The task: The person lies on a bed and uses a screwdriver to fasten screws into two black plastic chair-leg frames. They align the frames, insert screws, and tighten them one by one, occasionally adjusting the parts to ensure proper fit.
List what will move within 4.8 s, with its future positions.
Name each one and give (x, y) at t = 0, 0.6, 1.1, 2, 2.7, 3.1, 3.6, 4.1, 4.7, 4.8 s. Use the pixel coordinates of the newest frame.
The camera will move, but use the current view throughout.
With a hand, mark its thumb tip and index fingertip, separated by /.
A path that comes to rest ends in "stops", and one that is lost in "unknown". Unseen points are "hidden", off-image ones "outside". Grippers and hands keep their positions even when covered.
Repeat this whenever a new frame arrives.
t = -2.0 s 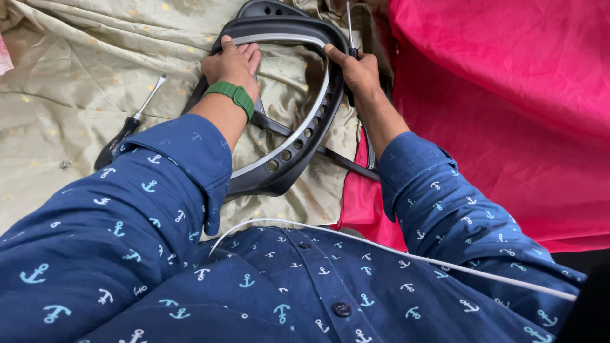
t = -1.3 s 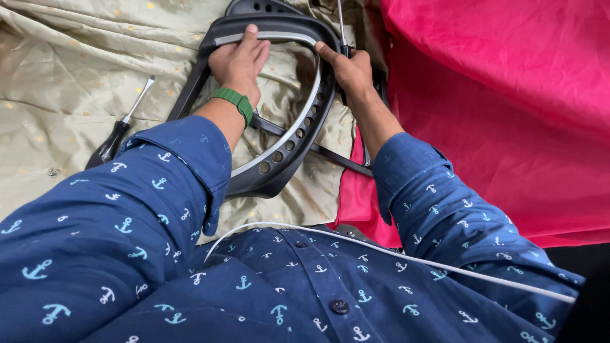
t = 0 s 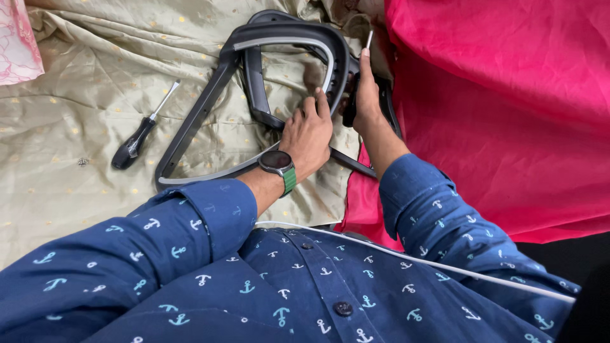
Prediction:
black plastic chair frame with holes and silver trim: (334, 100) (311, 98) (218, 105) (216, 147) (218, 154) (222, 155) (227, 155) stops
black-handled Phillips screwdriver: (360, 74) (314, 126) (363, 74) (336, 123) (340, 134) (355, 131) (267, 154) stops
left hand: (317, 138)/(316, 88) (351, 72)/(343, 15) (170, 28)/(182, 17) (200, 92)/(205, 116) (215, 130)/(215, 125) (220, 130)/(219, 127) (226, 118)/(224, 121) (230, 120)/(227, 130) (222, 126)/(218, 126) (224, 127)/(220, 127)
right hand: (362, 45)/(343, 75) (310, 84)/(305, 89) (330, 78)/(330, 88) (316, 123)/(331, 132) (317, 130)/(333, 147) (331, 122)/(342, 118) (247, 168)/(248, 168) (248, 182)/(249, 176) (251, 182)/(253, 181) (253, 182)/(255, 181)

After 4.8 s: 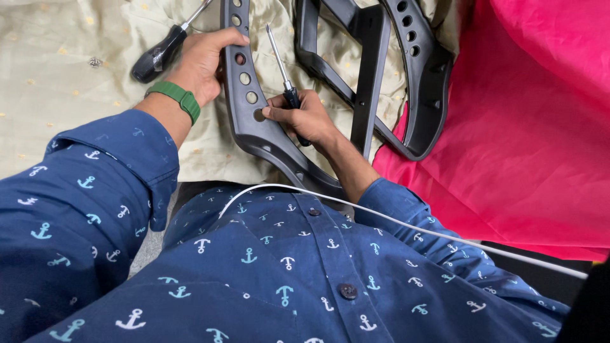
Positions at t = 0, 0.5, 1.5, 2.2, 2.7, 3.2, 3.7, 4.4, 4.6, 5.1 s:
black plastic chair frame with holes and silver trim: (244, 78) (254, 79) (263, 91) (264, 98) (266, 100) (264, 90) (265, 92) (298, 133) (279, 114) (275, 106)
black-handled Phillips screwdriver: (289, 90) (293, 89) (282, 45) (278, 69) (279, 71) (281, 69) (289, 75) (206, 45) (141, 60) (115, 66)
left hand: (244, 40)/(238, 39) (250, 37)/(247, 37) (252, 20)/(247, 33) (241, 1)/(243, 27) outside/(228, 30) (244, 1)/(241, 22) (256, 45)/(254, 42) (261, 50)/(267, 56) (271, 61)/(275, 63) (275, 73)/(279, 71)
right hand: (264, 112)/(264, 113) (269, 98)/(271, 111) (255, 58)/(255, 65) (256, 78)/(263, 86) (257, 69)/(266, 93) (259, 66)/(271, 93) (267, 76)/(282, 94) (192, 55)/(209, 50) (150, 73)/(154, 54) (128, 84)/(121, 63)

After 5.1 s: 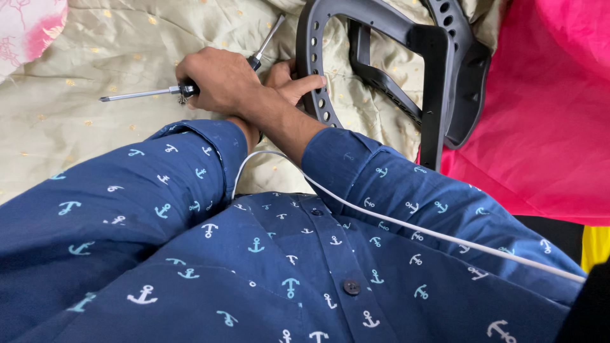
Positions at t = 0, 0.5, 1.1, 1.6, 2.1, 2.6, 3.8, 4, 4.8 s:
black plastic chair frame with holes and silver trim: (322, 109) (324, 108) (323, 102) (314, 118) (309, 114) stops
black-handled Phillips screwdriver: (181, 90) (177, 93) (208, 38) (347, 96) (325, 76) (323, 71) (328, 77) (324, 76) (329, 78)
left hand: (323, 80)/(322, 75) (326, 84)/(323, 79) (326, 80)/(322, 64) (315, 73)/(310, 75) (309, 69)/(306, 73) stops
right hand: (194, 104)/(185, 85) (186, 104)/(184, 89) (210, 56)/(217, 39) (325, 105)/(329, 102) (312, 88)/(316, 82) (306, 86)/(312, 86) (304, 85)/(307, 86) (306, 87)/(310, 86) (306, 82)/(306, 87)

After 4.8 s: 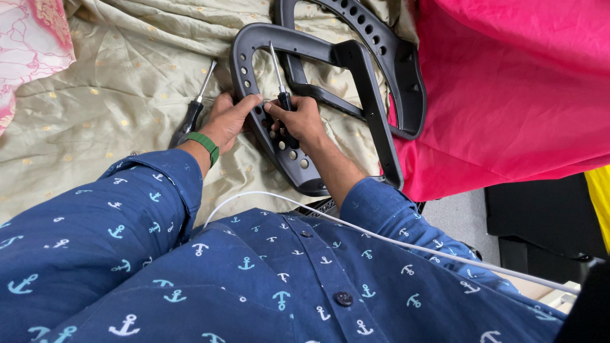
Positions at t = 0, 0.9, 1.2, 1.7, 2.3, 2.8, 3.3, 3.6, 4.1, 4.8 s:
black-handled Phillips screwdriver: (283, 95) (300, 103) (298, 110) (319, 106) (317, 98) (302, 97) (298, 96) (293, 93) (289, 87) (286, 92)
right hand: (262, 103)/(265, 108) (300, 121)/(300, 105) (314, 116)/(325, 106) (350, 109)/(358, 101) (348, 90)/(384, 71) (318, 91)/(348, 59) (310, 89)/(337, 54) (295, 78)/(316, 42) (288, 61)/(303, 26) (297, 79)/(308, 31)

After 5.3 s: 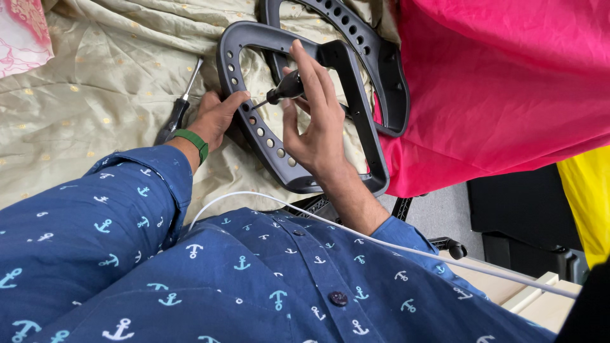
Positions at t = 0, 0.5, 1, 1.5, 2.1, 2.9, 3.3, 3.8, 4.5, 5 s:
black-handled Phillips screwdriver: (274, 96) (274, 93) (276, 97) (275, 96) (286, 94) (277, 96) (283, 99) (281, 92) stops
left hand: (249, 91)/(245, 98) (250, 92)/(248, 98) (251, 93)/(238, 98) (251, 90)/(244, 96) (250, 91)/(248, 95) (256, 93)/(252, 95) (258, 93)/(252, 96) (255, 68)/(246, 85) (250, 62)/(241, 79) (251, 63)/(240, 81)
right hand: (286, 96)/(295, 49) (283, 87)/(292, 44) (283, 95)/(294, 53) (278, 86)/(294, 52) (298, 85)/(311, 62) (286, 105)/(293, 89) (283, 98)/(307, 83) (295, 90)/(299, 85) (301, 85)/(292, 65) (292, 92)/(311, 81)

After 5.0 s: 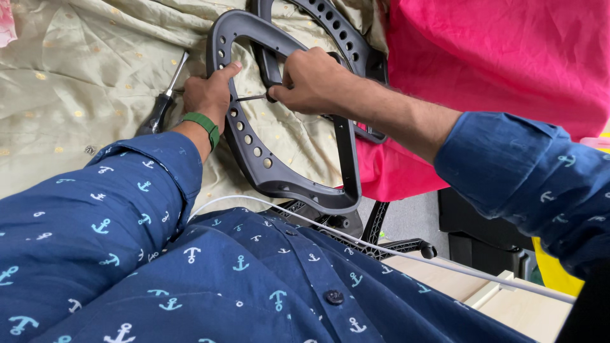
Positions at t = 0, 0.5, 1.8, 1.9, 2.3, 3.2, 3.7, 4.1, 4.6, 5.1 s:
black-handled Phillips screwdriver: (272, 94) (254, 95) (263, 89) (265, 93) (264, 90) (257, 94) (262, 91) (260, 89) (264, 91) (264, 92)
right hand: (279, 97)/(298, 87) (258, 84)/(276, 80) (276, 91)/(275, 82) (271, 93)/(277, 86) (281, 93)/(270, 73) (273, 98)/(276, 91) (272, 95)/(274, 75) (271, 94)/(274, 86) (270, 98)/(277, 78) (276, 102)/(280, 88)

